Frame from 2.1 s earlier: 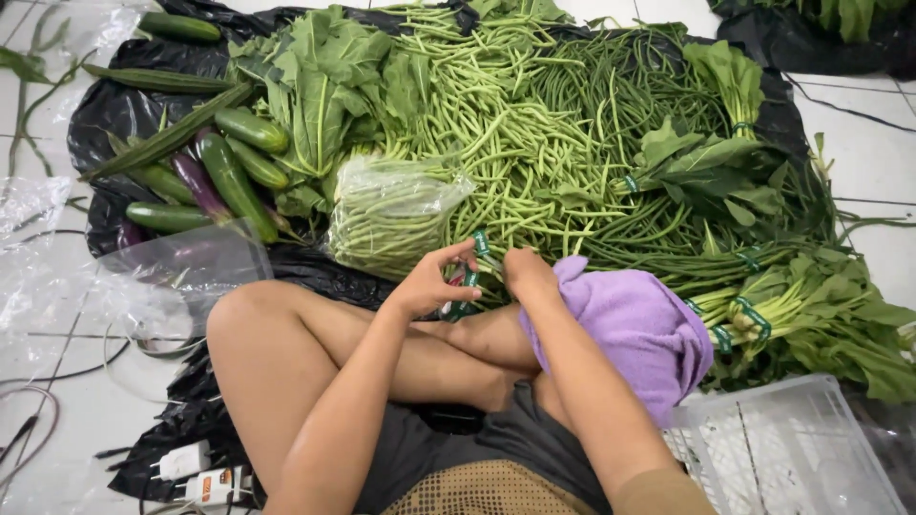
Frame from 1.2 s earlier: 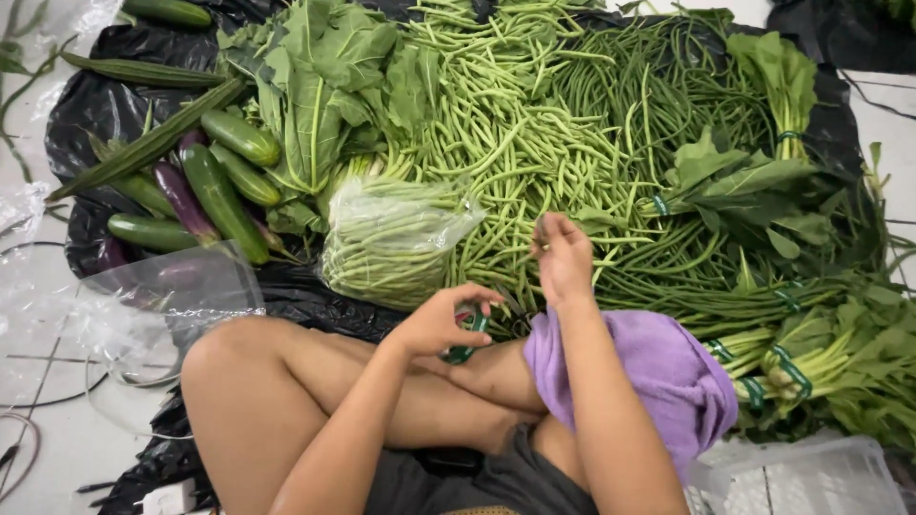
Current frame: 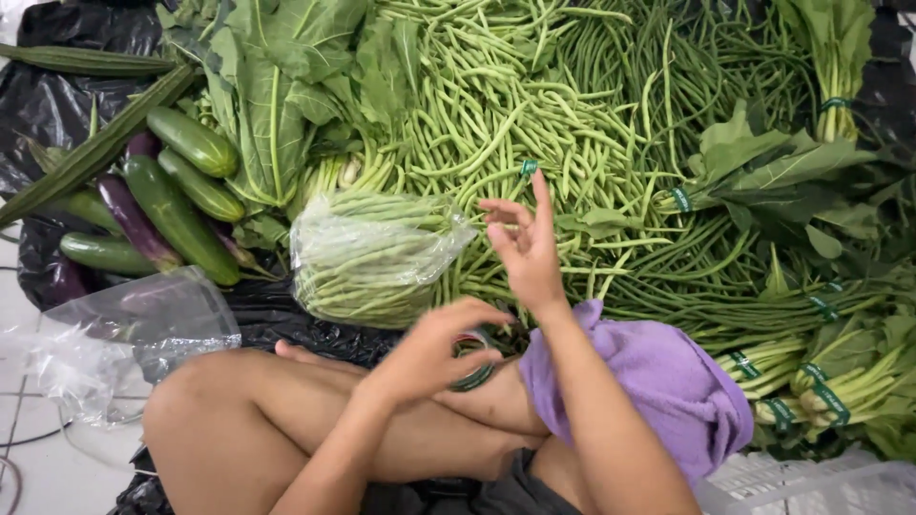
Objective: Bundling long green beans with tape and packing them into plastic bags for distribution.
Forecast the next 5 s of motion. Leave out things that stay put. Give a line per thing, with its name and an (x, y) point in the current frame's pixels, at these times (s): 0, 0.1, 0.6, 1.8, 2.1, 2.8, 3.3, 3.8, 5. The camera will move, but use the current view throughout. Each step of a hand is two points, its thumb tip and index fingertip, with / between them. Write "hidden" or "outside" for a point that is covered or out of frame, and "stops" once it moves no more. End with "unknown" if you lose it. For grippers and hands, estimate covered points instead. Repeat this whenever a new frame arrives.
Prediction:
clear plastic bag of green beans: (372, 259) (372, 259) (387, 258) (386, 253) (388, 250) (470, 261) (465, 264) (478, 272) (472, 277)
short strip of green tape: (528, 169) (522, 161) (479, 203) (500, 198) (490, 186) (506, 165) (520, 146) (553, 167) (473, 205)
left hand: (493, 353)/(501, 320) (441, 323)/(446, 299) (327, 248)/(313, 230) (325, 235)/(307, 231) (321, 228)/(311, 226) (404, 231)/(400, 226) (412, 235)/(406, 231) (483, 232)/(481, 193) (471, 263)/(462, 208)
right hand: (493, 226)/(534, 170) (484, 245)/(529, 170) (472, 260)/(492, 209) (437, 250)/(504, 192) (446, 244)/(501, 185) (540, 246)/(586, 185) (476, 203)/(520, 147) (482, 232)/(554, 177) (498, 212)/(483, 194)

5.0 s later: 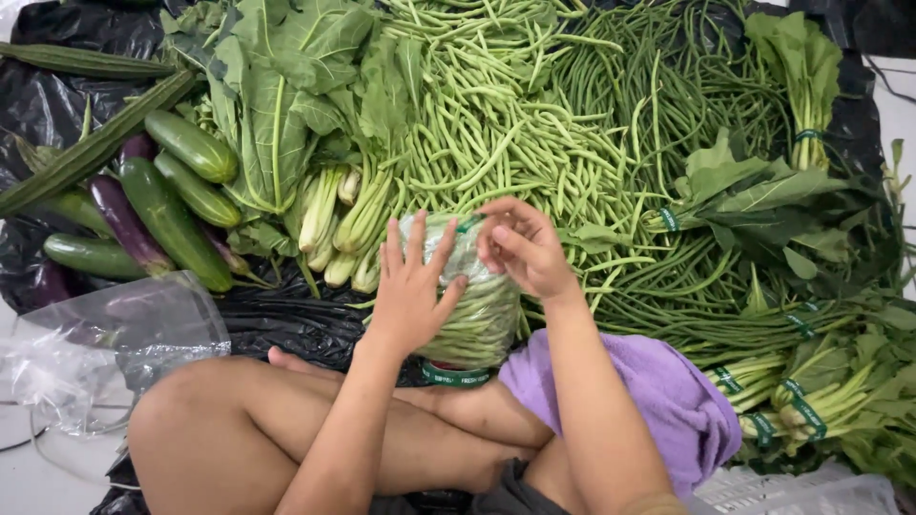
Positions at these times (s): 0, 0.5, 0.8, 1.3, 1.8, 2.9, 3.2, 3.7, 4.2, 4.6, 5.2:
clear plastic bag of green beans: (461, 292) (462, 294) (459, 293) (456, 293) (459, 292) (455, 291) (453, 285) (445, 282) (446, 284) (444, 279) (443, 262)
short strip of green tape: (468, 223) (462, 274) (454, 285) (458, 291) (458, 282) (453, 280) (450, 276) (448, 273) (450, 277) (445, 282) (439, 298)
left hand: (462, 280)/(454, 224) (442, 282)/(450, 222) (438, 285)/(450, 222) (453, 281)/(450, 221) (470, 295)/(450, 223) (458, 284)/(443, 217) (438, 252)/(412, 208) (409, 230)/(385, 226) (389, 234)/(388, 233) (377, 232)/(372, 226) (360, 239)/(374, 215)
right hand: (492, 230)/(477, 211) (467, 261)/(469, 268) (464, 273)/(463, 278) (467, 274)/(466, 279) (465, 276)/(463, 275) (536, 230)/(531, 216) (501, 235)/(523, 231) (504, 231)/(514, 216) (501, 240)/(513, 224) (485, 247)/(502, 232) (487, 273)/(488, 225)

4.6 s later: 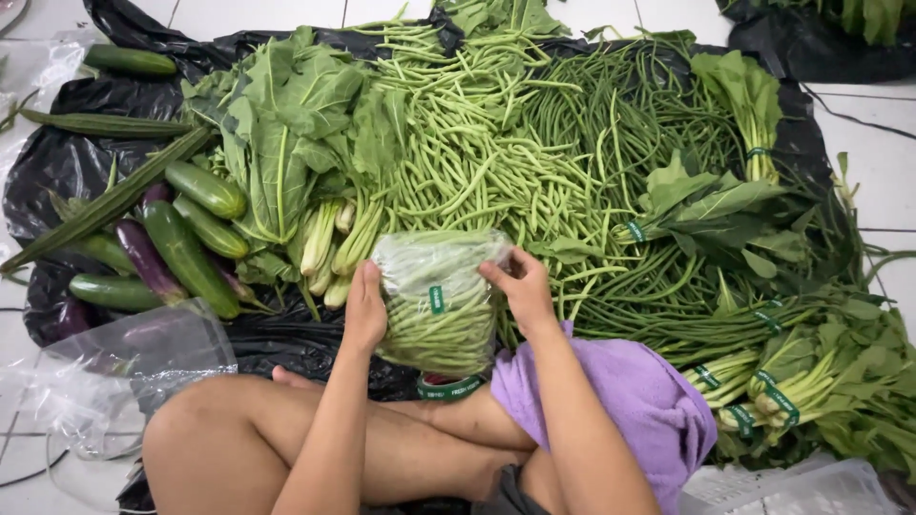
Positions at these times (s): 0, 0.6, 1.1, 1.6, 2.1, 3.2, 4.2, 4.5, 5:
short strip of green tape: (437, 299) (431, 312) (441, 295) (434, 291) (439, 283) (440, 286) (443, 284) stops
left hand: (373, 257)/(369, 256) (358, 264)/(370, 244) (387, 259)/(365, 238) (401, 267)/(405, 247) (417, 281)/(429, 277) (420, 287)/(431, 284) (432, 285)/(431, 284) stops
right hand: (472, 267)/(486, 253) (474, 289)/(473, 247) (467, 257)/(472, 260) (460, 259)/(466, 262) (493, 248)/(482, 233) (441, 270)/(444, 277) (442, 265)/(447, 272) stops

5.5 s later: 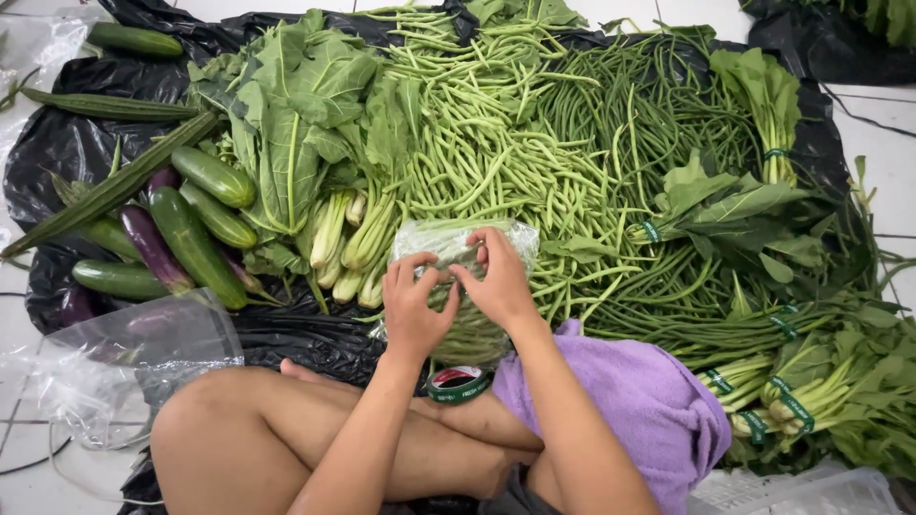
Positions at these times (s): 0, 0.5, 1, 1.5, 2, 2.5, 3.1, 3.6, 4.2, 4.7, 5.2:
clear plastic bag of green beans: (461, 290) (459, 288) (451, 293) (456, 291) (450, 288) (450, 289) (450, 285) (447, 281) (472, 294) (764, 383) outside
short strip of green tape: (458, 274) (459, 275) (457, 278) (457, 280) (453, 276) (455, 277) (449, 273) (441, 291) (475, 297) (761, 396) outside
left hand: (454, 281)/(446, 285) (461, 282)/(457, 276) (458, 284)/(463, 267) (455, 286)/(463, 264) (458, 284)/(460, 271) (457, 285)/(467, 258) (403, 250)/(380, 250) (380, 261)/(387, 260) (405, 262)/(393, 244) (781, 323)/(761, 280) outside
right hand: (455, 267)/(470, 246) (452, 257)/(473, 244) (498, 239)/(496, 231) (487, 240)/(515, 234) (491, 242)/(508, 256) (491, 240)/(506, 247) (475, 252)/(509, 231) (476, 264)/(488, 227) (499, 287)/(499, 258) (788, 397)/(749, 366) outside

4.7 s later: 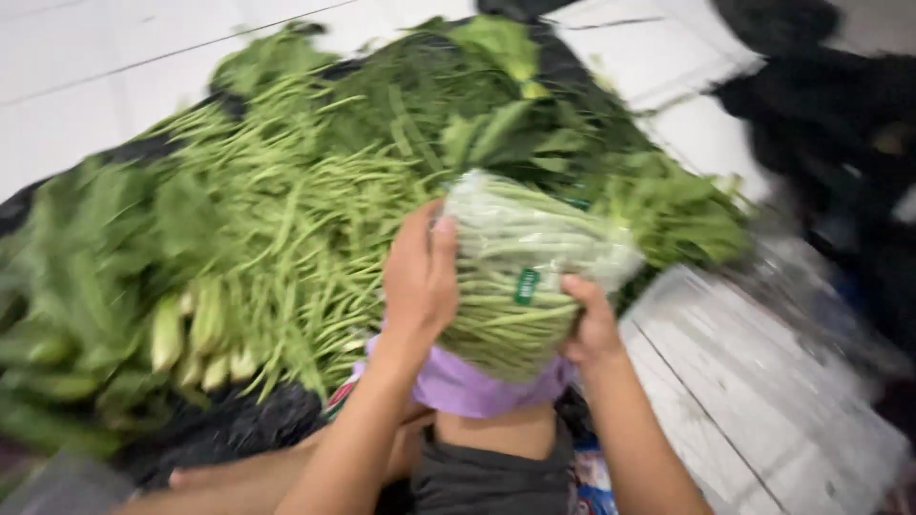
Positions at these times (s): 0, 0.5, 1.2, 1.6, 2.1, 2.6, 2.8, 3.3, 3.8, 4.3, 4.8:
clear plastic bag of green beans: (527, 275) (796, 389) (726, 365) (749, 395) (744, 373) (732, 376) (737, 361) (734, 357) (724, 337) (701, 342) (720, 351)
short strip of green tape: (527, 286) (802, 357) hidden hidden hidden hidden hidden hidden hidden hidden hidden
translucent white plastic crate: (744, 401) (744, 401) (744, 401) (744, 401) (777, 443) (784, 424) (798, 413) (811, 395) (811, 395) (761, 419) (714, 356)
left hand: (446, 227)/(441, 201) (746, 405)/(750, 350) (718, 407)/(700, 342) (701, 400)/(725, 357) (685, 369)/(706, 323) (707, 353)/(704, 311) (720, 364)/(714, 302) (700, 378)/(712, 314) (692, 362)/(698, 309) (653, 434)/(666, 422) (394, 382)/(404, 349)
right hand: (575, 275)/(552, 266) (845, 377)/(878, 397) (796, 411)/(810, 401) (881, 380)/(851, 355) (901, 379)/(897, 362) (845, 382)/(814, 383) (858, 378)/(822, 380) (841, 365)/(818, 365) (820, 336)/(800, 348) (767, 324)/(793, 315) (461, 249)/(459, 229)

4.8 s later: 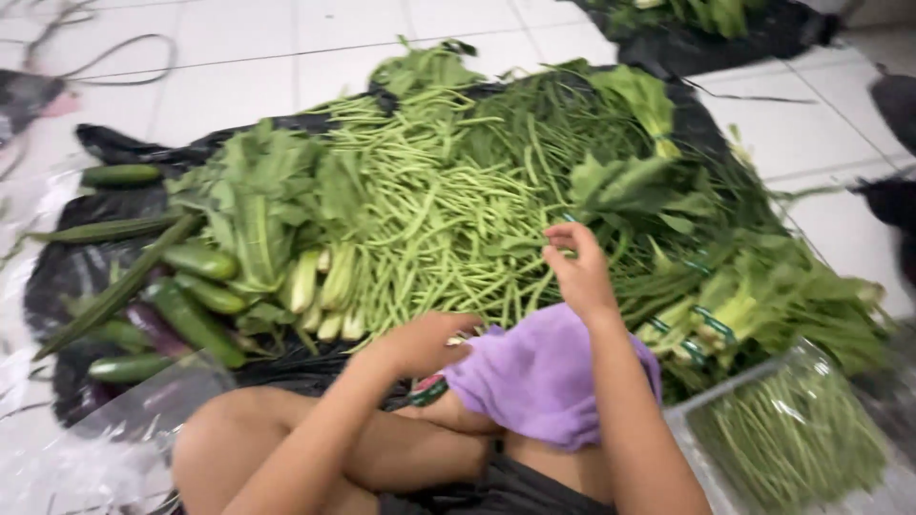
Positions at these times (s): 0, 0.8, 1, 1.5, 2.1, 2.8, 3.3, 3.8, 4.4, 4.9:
handful of green beans: hidden hidden hidden hidden (429, 296) (411, 297) (412, 312) (422, 273) (406, 272) (412, 278)
left hand: (467, 352)/(478, 328) (347, 329)/(345, 310) (344, 327)/(340, 309) (343, 276)/(345, 270) (354, 304)/(348, 305) (421, 316)/(401, 320) (394, 306)/(381, 316) (375, 314)/(364, 319) (358, 280)/(359, 278) (359, 302)/(357, 309)
right hand: (547, 254)/(549, 236) (424, 268)/(415, 265) (410, 247)/(405, 229) (399, 245)/(394, 233) (416, 280)/(407, 253) (412, 272)/(382, 270) (416, 267)/(396, 270) (433, 239)/(407, 243) (428, 233)/(387, 238) (413, 242)/(398, 237)

